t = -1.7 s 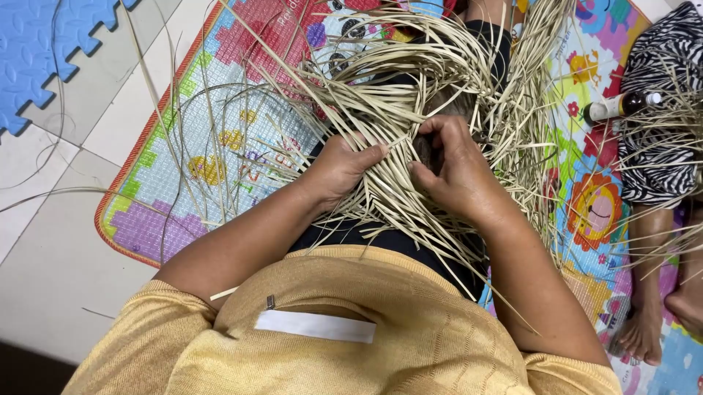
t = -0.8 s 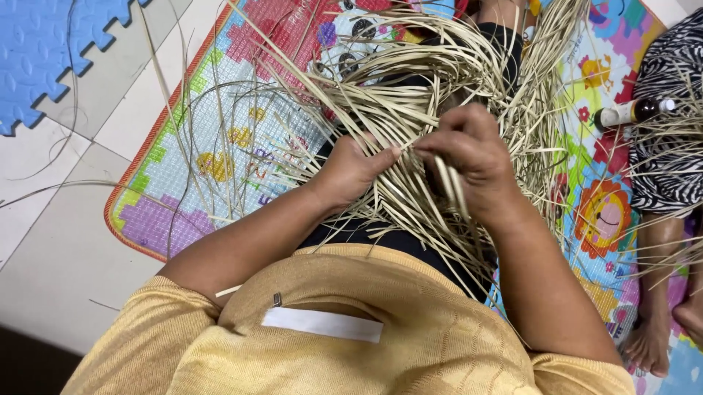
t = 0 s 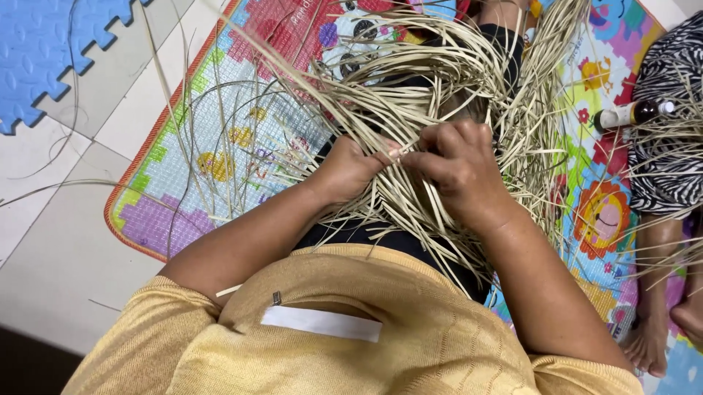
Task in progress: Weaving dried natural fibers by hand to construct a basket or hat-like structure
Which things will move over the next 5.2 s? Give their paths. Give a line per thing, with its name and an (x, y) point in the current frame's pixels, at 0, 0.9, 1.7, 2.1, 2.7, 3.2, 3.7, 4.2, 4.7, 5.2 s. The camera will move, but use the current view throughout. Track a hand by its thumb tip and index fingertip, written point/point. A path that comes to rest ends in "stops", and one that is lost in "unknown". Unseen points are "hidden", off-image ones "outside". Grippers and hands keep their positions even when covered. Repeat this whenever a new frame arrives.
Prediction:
left hand: (398, 153)/(399, 151) (404, 155)/(398, 149) (408, 150)/(393, 168) (404, 152)/(385, 161) (422, 138)/(391, 170) (391, 165)/(401, 168) (408, 144)/(410, 143) (404, 141)/(402, 143) (411, 137)/(402, 147) (410, 140)/(385, 161)
right hand: (409, 166)/(407, 162) (409, 147)/(408, 140) (417, 148)/(411, 153) (413, 148)/(414, 143) (417, 157)/(413, 153) (403, 106)/(391, 119) (419, 139)/(415, 129) (423, 149)/(433, 143) (463, 144)/(467, 140) (438, 144)/(441, 136)

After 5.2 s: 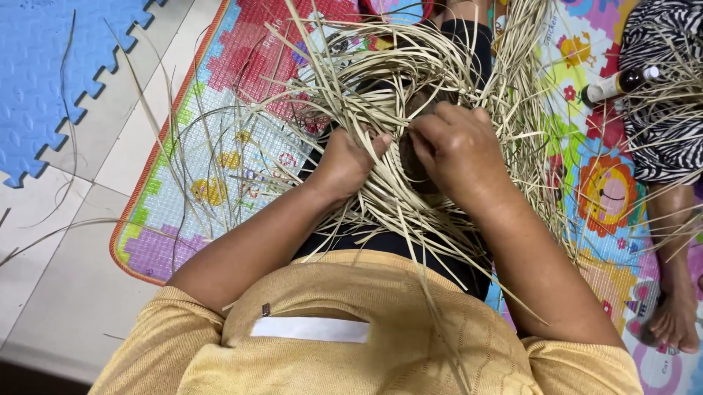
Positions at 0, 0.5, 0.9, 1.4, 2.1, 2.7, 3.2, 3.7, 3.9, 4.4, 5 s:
left hand: (389, 141)/(366, 164) (394, 138)/(389, 151) (388, 136)/(384, 141) (397, 139)/(391, 142) (395, 133)/(386, 135) (396, 136)/(389, 131) (213, 36)/(224, 44) (357, 176)/(352, 172) (356, 171)/(353, 182) (351, 170)/(351, 182) (360, 171)/(365, 166)
right hand: (415, 141)/(417, 133) (396, 126)/(393, 126) (451, 49)/(455, 52) (400, 131)/(397, 130) (426, 172)/(422, 165) (374, 188)/(369, 167) (447, 251)/(427, 211) (469, 269)/(447, 222) (528, 267)/(507, 229) (522, 162)/(526, 151) (395, 165)/(397, 154)

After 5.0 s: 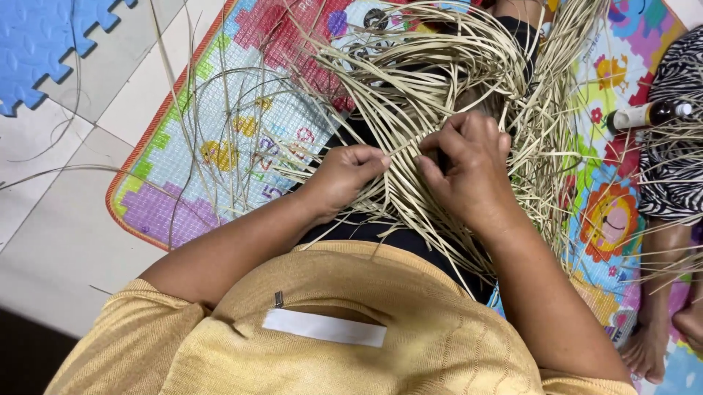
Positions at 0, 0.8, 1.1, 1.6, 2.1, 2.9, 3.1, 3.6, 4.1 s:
left hand: (387, 163)/(391, 159) (385, 167)/(396, 162) (388, 171)/(398, 162) (388, 163)/(399, 164) (391, 166)/(397, 164) (388, 155)/(395, 159) (391, 161)/(394, 160) (397, 153)/(396, 162) (394, 158)/(392, 159)
right hand: (424, 164)/(429, 153) (427, 174)/(416, 140) (393, 159)/(392, 159) (397, 172)/(401, 171) (386, 158)/(380, 124) (401, 179)/(402, 171) (370, 164)/(382, 145) (406, 153)/(406, 148) (396, 157)/(398, 154)

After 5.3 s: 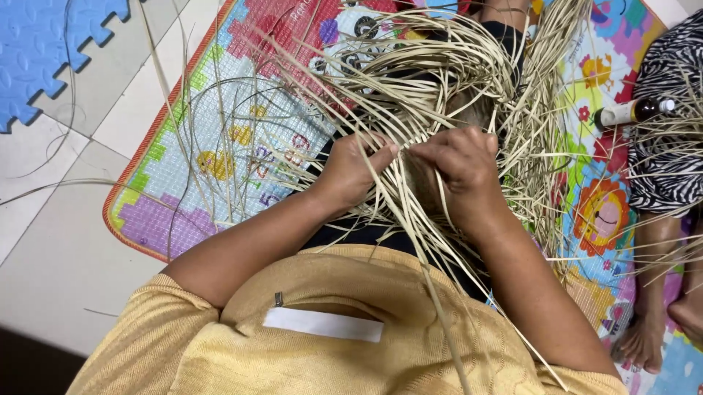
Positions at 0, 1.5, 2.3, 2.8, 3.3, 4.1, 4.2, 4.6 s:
left hand: (391, 151)/(394, 152) (385, 147)/(389, 148) (399, 145)/(380, 164) (399, 147)/(398, 145) (400, 146)/(389, 141) (271, 49)/(324, 110) outside/(275, 55) (137, 70)/(135, 72)
right hand: (419, 158)/(413, 154) (418, 166)/(419, 156) (406, 147)/(403, 143) (415, 151)/(405, 150) (389, 171)/(385, 171) (440, 241)/(435, 245) (452, 244)/(447, 240) (461, 246)/(451, 239)

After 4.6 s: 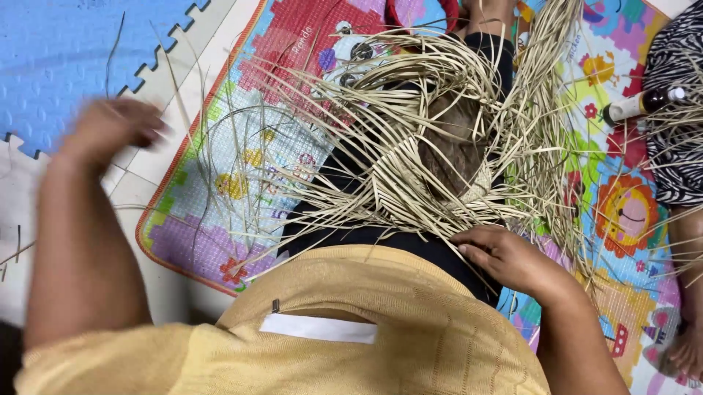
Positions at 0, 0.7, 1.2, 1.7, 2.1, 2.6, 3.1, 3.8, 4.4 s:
partly woven straw basket: (431, 151) (415, 135) (414, 141) (417, 140) (416, 141) (416, 141) (417, 143) (419, 147) (424, 138)
left hand: (159, 115)/(157, 118) (359, 148)/(351, 149) (361, 145)/(360, 144) (362, 139)/(365, 132) (365, 134)/(366, 122) (377, 134)/(356, 158) (377, 132)/(354, 116) (389, 130)/(363, 143) (400, 129)/(383, 128)
right hand: (466, 251)/(457, 245) (437, 234)/(426, 227) (441, 235)/(431, 226) (442, 235)/(432, 226) (443, 236)/(432, 227) (442, 234)/(433, 227) (442, 233)/(432, 228) (466, 180)/(476, 160) (463, 151)/(465, 147)

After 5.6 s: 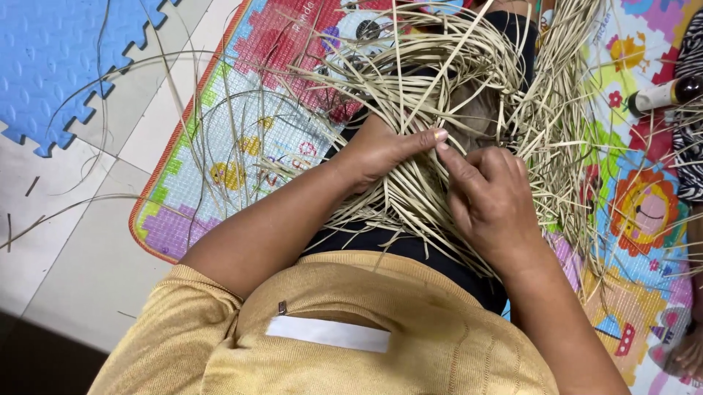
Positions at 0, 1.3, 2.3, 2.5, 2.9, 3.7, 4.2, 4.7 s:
left hand: (445, 135)/(424, 145) (426, 128)/(415, 127) (419, 140)/(411, 132) (428, 138)/(421, 130) (438, 138)/(427, 127) (426, 136)/(414, 147) (430, 134)/(415, 136) (421, 136)/(419, 128)
right hand: (458, 178)/(436, 146) (491, 137)/(483, 153) (433, 184)/(430, 178) (456, 147)/(443, 134) (451, 126)/(446, 126) (460, 70)/(442, 48) (456, 131)/(449, 127) (436, 130)/(431, 126)

